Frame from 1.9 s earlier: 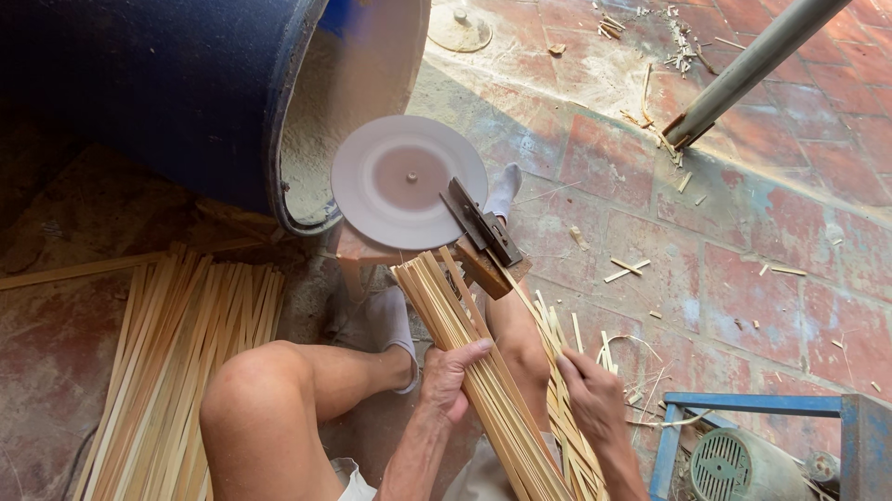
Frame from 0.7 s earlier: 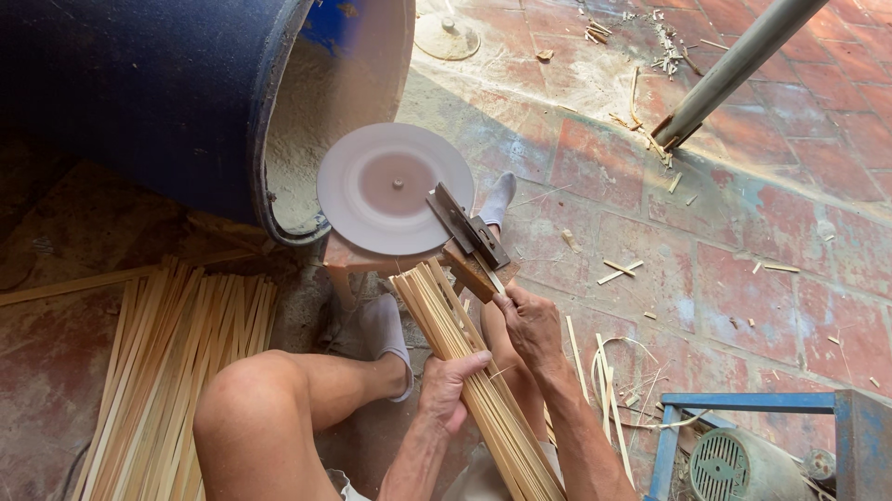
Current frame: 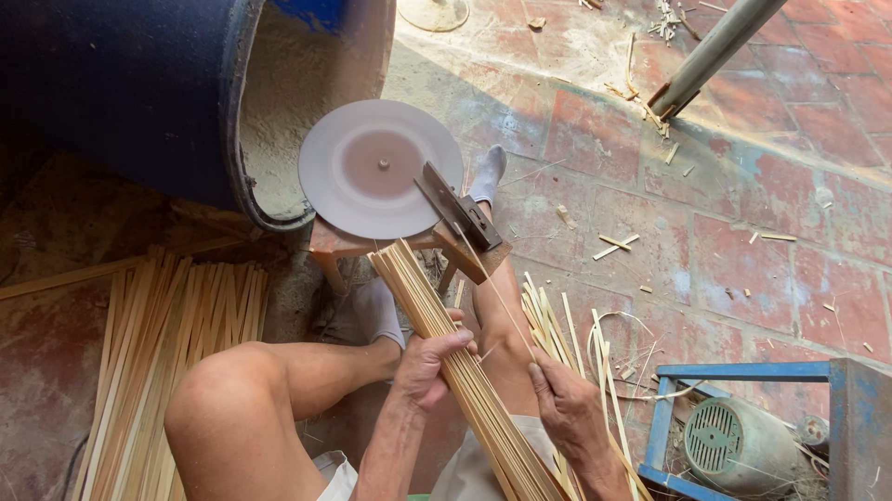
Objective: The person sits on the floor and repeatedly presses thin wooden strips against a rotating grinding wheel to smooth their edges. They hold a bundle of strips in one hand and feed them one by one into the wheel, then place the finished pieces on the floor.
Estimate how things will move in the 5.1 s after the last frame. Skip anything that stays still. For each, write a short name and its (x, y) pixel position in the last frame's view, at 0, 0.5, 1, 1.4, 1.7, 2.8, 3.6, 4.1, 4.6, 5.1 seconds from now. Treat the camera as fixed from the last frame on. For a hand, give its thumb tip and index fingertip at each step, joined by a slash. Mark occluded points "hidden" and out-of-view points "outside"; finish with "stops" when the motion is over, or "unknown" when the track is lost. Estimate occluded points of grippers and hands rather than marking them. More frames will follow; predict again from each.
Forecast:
thin wooden strip: (513, 323) (490, 264) hidden hidden hidden hidden hidden hidden hidden hidden
thin wooden strip: hidden hidden (478, 339) (517, 326) (495, 264) hidden hidden hidden hidden hidden
thin wooden strip: hidden hidden hidden hidden hidden (490, 326) (497, 380) (501, 390) (527, 339) (497, 269)
left hand: (464, 334)/(458, 314) (458, 327)/(454, 310) (466, 333)/(464, 320) (469, 336)/(464, 324) (471, 333)/(466, 319) (467, 346)/(469, 331) (468, 345)/(465, 334) (470, 341)/(468, 336) (465, 341)/(465, 336) (466, 336)/(464, 330)
right hand: (528, 372)/(530, 353) (499, 279)/(504, 278) (554, 371)/(571, 354) (538, 369)/(530, 371) (510, 284)/(504, 291) (500, 384)/(493, 377) (512, 384)/(505, 372) (516, 387)/(524, 383) (550, 374)/(545, 376) (509, 284)/(499, 286)

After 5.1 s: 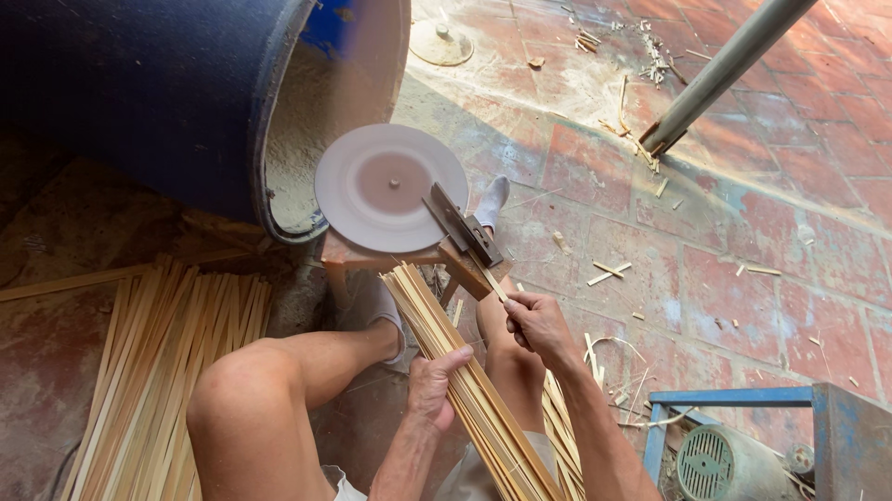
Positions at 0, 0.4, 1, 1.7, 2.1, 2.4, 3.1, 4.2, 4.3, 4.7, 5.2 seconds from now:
thin wooden strip: hidden hidden (522, 344) (490, 286) hidden hidden hidden hidden hidden hidden hidden
thin wooden strip: hidden hidden hidden (477, 349) (486, 364) (513, 344) (495, 291) hidden hidden hidden hidden
thin wooden strip: hidden hidden hidden hidden hidden hidden hidden (486, 376) (483, 369) (528, 338) (491, 278)
right hand: (509, 303)/(499, 305) (497, 285)/(495, 300) (534, 395)/(534, 382) (490, 300)/(496, 314) (523, 402)/(531, 387) (536, 389)/(538, 374) (505, 312)/(514, 326) (501, 408)/(498, 411) (498, 408)/(496, 414) (551, 369)/(546, 370) (499, 287)/(496, 300)

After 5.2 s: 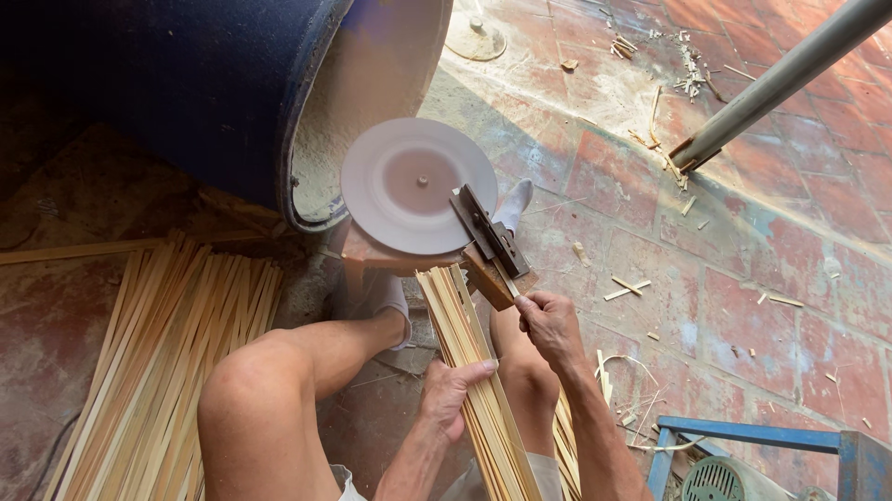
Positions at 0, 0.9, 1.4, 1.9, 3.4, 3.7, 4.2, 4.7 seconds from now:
bundle of thin wooden strips: (478, 385) (484, 400) (481, 390) (484, 403) (478, 391) stops
thin wooden strip: hidden (544, 358) (513, 292) hidden hidden hidden hidden hidden
thin wooden strip: hidden hidden (495, 363) (499, 380) (538, 335) hidden hidden hidden
thin wooden strip: hidden hidden hidden hidden (489, 364) (502, 374) (528, 325) (513, 304)
right hand: (519, 299)/(514, 311) (559, 399)/(564, 383) (512, 305)/(519, 311) (534, 432)/(536, 414) (546, 366)/(551, 366) (534, 436)/(533, 426) (535, 352)/(543, 335) (523, 330)/(526, 330)

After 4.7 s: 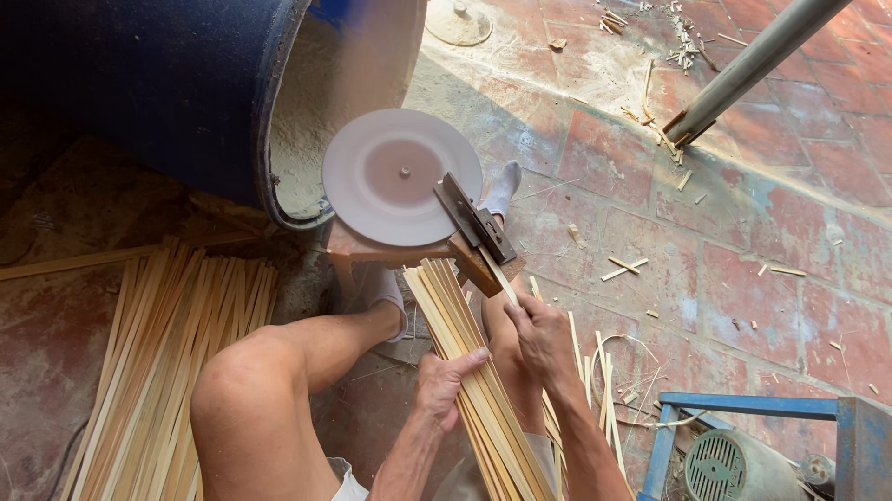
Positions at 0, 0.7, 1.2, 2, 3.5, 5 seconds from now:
thin wooden strip: hidden (499, 367) (542, 339) (585, 396) hidden hidden
thin wooden strip: hidden hidden hidden (492, 360) (572, 400) hidden
right hand: (517, 313)/(520, 313) (533, 417)/(523, 418) (558, 372)/(560, 361) (579, 403)/(588, 382) (560, 414)/(564, 389) (543, 415)/(540, 411)

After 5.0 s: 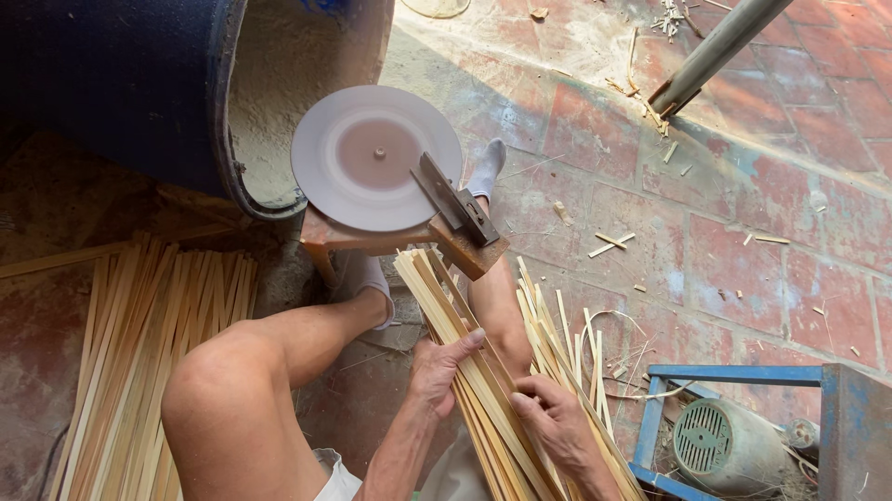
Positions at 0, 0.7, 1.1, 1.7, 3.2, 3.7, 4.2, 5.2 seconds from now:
bundle of thin wooden strips: (472, 373) (474, 363) (468, 359) (466, 369) (465, 362) (462, 352) (458, 342) (463, 350)
thin wooden strip: (489, 354) (503, 279) (490, 254) hidden hidden hidden hidden hidden
thin wooden strip: hidden hidden hidden hidden (482, 346) (505, 283) (488, 258) hidden
right hand: (533, 391)/(531, 388) (517, 296)/(511, 291) (496, 259)/(494, 269) (520, 397)/(520, 381) (520, 405)/(520, 389) (526, 314)/(521, 307) (505, 280)/(496, 278) (510, 287)/(500, 282)

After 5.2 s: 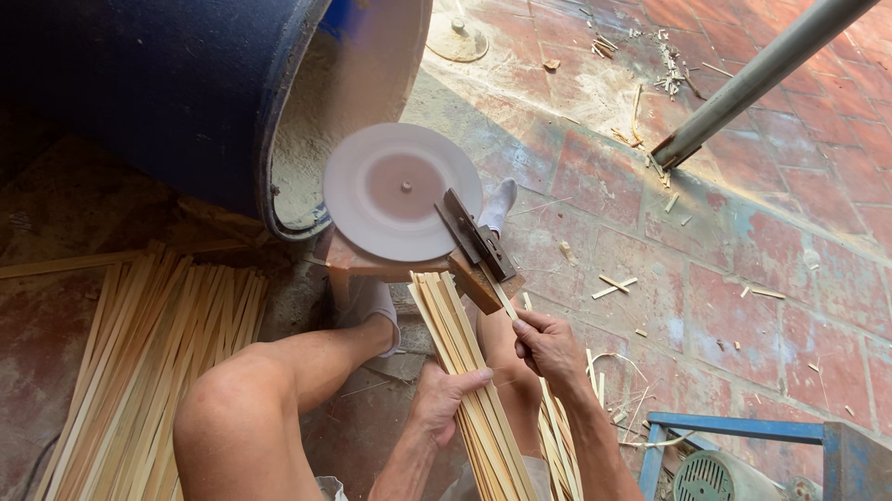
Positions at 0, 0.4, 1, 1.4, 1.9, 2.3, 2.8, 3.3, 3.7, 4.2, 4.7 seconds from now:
thin wooden strip: hidden hidden (523, 373) (505, 299) (574, 398) hidden hidden hidden hidden hidden hidden
thin wooden strip: hidden hidden hidden hidden (492, 379) (520, 368) (507, 303) (537, 351) hidden hidden hidden
thin wooden strip: hidden hidden hidden hidden hidden hidden hidden (479, 372) (499, 371) (504, 297) (540, 360)
left hand: (487, 373)/(481, 362) (485, 368)/(477, 362) (482, 371)/(474, 360) (488, 368)/(475, 364) (484, 366)/(478, 355) (482, 367)/(476, 357) (485, 368)/(471, 364) (485, 368)/(480, 366) (488, 368)/(480, 363) (471, 361)/(465, 346) (477, 362)/(465, 351)
right hand: (520, 326)/(509, 320) (533, 345)/(523, 345) (545, 420)/(537, 428) (518, 317)/(509, 311) (583, 415)/(581, 402) (538, 431)/(538, 419) (517, 323)/(518, 313) (558, 387)/(556, 377) (522, 424)/(514, 424) (515, 319)/(508, 315) (565, 393)/(557, 387)

